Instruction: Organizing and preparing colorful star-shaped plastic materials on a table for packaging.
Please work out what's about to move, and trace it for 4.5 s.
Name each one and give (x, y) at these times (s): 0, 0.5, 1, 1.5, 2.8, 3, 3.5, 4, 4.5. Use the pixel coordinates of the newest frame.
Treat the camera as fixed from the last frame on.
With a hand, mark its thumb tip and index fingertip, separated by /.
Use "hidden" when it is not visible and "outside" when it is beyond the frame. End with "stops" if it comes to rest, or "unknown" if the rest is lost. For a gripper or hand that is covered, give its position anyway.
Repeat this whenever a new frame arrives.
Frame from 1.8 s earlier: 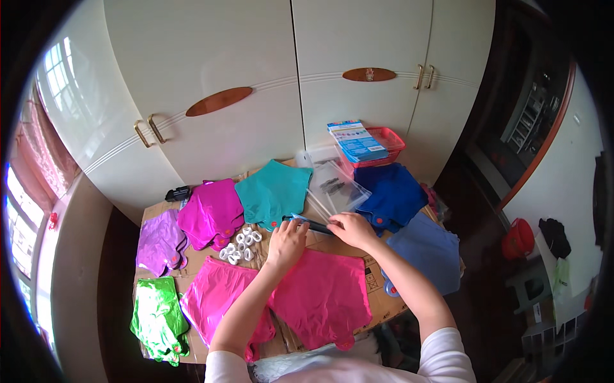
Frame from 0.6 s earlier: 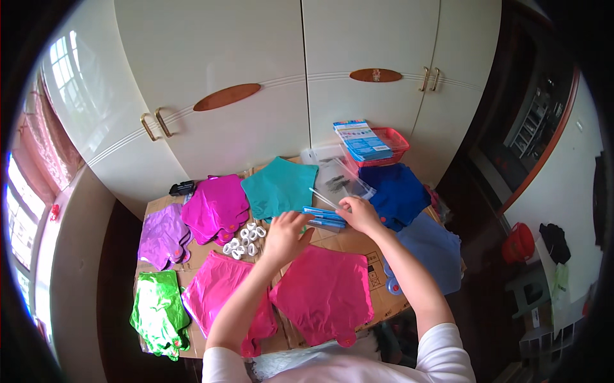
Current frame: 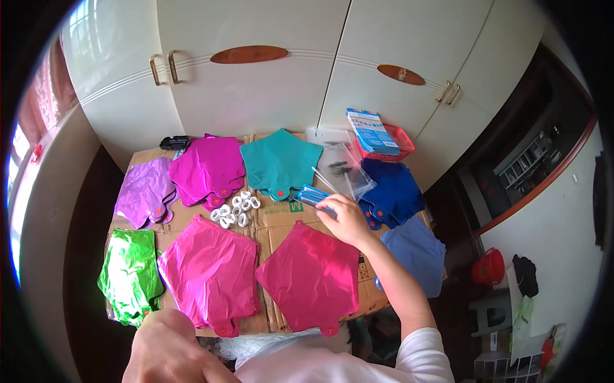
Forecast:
stack of blue cards: (315, 198) (327, 204) stops
light blue star balloon: (414, 255) (412, 251) (416, 256) (419, 256) (450, 194) (413, 192) (399, 192) stops
dark blue star balloon: (390, 191) (390, 191) (390, 191) (390, 191) (390, 191) (390, 191) (390, 191) (390, 191) (361, 195)
right hand: (320, 213)/(322, 208) (382, 261)/(395, 251) (388, 258)/(391, 259) (390, 261)/(393, 263) (415, 199)/(410, 195) (383, 197)/(378, 196) (364, 203)/(368, 202) (368, 197)/(370, 197) (369, 195)/(373, 195)

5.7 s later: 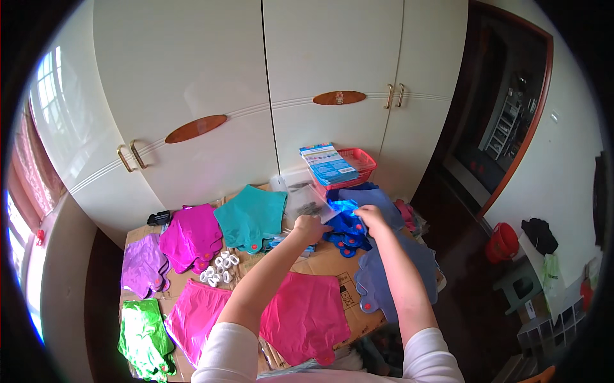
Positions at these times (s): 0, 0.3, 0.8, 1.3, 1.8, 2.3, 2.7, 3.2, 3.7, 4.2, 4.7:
light blue star balloon: (374, 203) (378, 180) (385, 117) (246, 200) (248, 209) hidden hidden hidden hidden hidden hidden
dark blue star balloon: (349, 214) (387, 198) (349, 100) (173, 226) (164, 230) (205, 182) (247, 114) (146, 190) (285, 95) (343, 142) (345, 148)
teal star balloon: (250, 217) (250, 217) (250, 217) (250, 217) (248, 214) (241, 212) (262, 136) (179, 195) (292, 148) (326, 186) (326, 192)
left hand: (317, 234)/(333, 228) (321, 234)/(336, 229) (313, 239)/(326, 225) (212, 259)/(212, 248) (231, 249)/(231, 235) (244, 246)/(246, 237) (245, 244)/(246, 236) (230, 251)/(228, 243) (290, 218)/(290, 215) (300, 237)/(304, 237) (298, 242)/(302, 241)
right hand: (353, 211)/(354, 212) (408, 189)/(407, 187) (362, 140)/(360, 138) (242, 239)/(244, 238) (240, 235)/(247, 232) (274, 172)/(275, 174) (278, 112)/(281, 108) (218, 171)/(213, 174) (347, 116)/(336, 115) (384, 157)/(375, 154) (384, 163)/(376, 160)

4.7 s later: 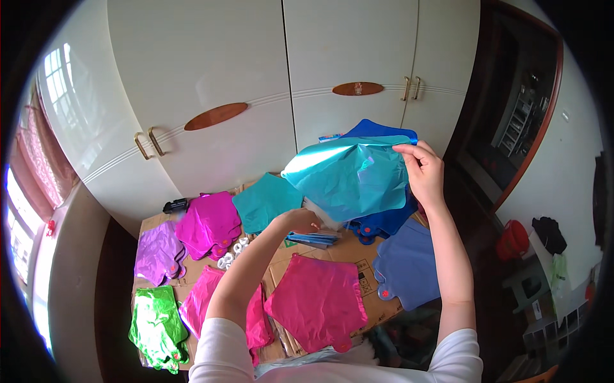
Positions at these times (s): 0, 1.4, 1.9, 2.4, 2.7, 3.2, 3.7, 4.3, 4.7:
light blue star balloon: hidden (220, 185) (208, 215) (208, 217) (207, 216) (210, 214) (213, 210) (181, 229) (161, 242)
dark blue star balloon: (376, 130) (185, 198) (187, 236) (196, 236) (196, 235) (197, 233) (199, 227) hidden hidden
teal star balloon: (351, 176) hidden (183, 226) (180, 226) (180, 226) (188, 225) (193, 222) (154, 242) (131, 255)
magenta star balloon: (208, 223) (208, 223) (208, 223) (210, 246) (212, 245) (210, 244) (212, 238) (189, 161) hidden
left hand: (315, 230)/(319, 229) (192, 263)/(193, 261) (195, 265)/(194, 262) (204, 257)/(201, 244) (207, 258)/(204, 247) (204, 254)/(201, 247) (207, 254)/(205, 247) (213, 255)/(208, 249) (202, 303)/(203, 294)
right hand: (404, 151)/(397, 147) (208, 220)/(212, 222) (213, 247)/(215, 243) (210, 242)/(215, 237) (207, 241)/(215, 236) (210, 239)/(213, 237) (211, 231)/(213, 230) (186, 156)/(185, 149) (164, 272)/(166, 271)

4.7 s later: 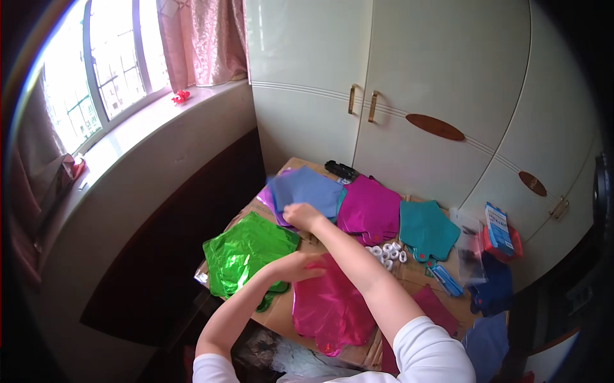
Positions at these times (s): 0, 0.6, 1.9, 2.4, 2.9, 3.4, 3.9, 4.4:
light blue star balloon: (307, 191) (296, 193) (311, 107) (266, 252) (253, 252) (266, 243) (341, 295) (414, 335)
dark blue star balloon: hidden (274, 206) hidden (225, 255) (217, 266) (261, 294) (315, 322) (374, 343)
teal star balloon: (341, 198) (330, 202) hidden (303, 264) (294, 268) (297, 257) (374, 313) (443, 354)
magenta star balloon: hidden hidden (308, 134) hidden hidden hidden (486, 336) hidden
lilac star balloon: (269, 197) (277, 215) (317, 135) (241, 224) (221, 235) (224, 238) (458, 171) (397, 307)
green star balloon: (247, 254) (247, 254) (247, 254) (247, 254) (218, 296) (229, 273) (420, 202) hidden
left hand: (323, 274)/(327, 266) (278, 223)/(277, 217) (278, 222)/(277, 215) (222, 256)/(221, 245) (212, 278)/(209, 271) (237, 289)/(232, 273) (245, 290)/(241, 275) (368, 331)/(373, 315)
right hand: (289, 218)/(291, 218) (287, 217)/(290, 213) (326, 140)/(323, 133) (235, 289)/(239, 287) (236, 282)/(238, 280) (242, 260)/(244, 260) (459, 248)/(467, 254) (389, 377)/(391, 375)

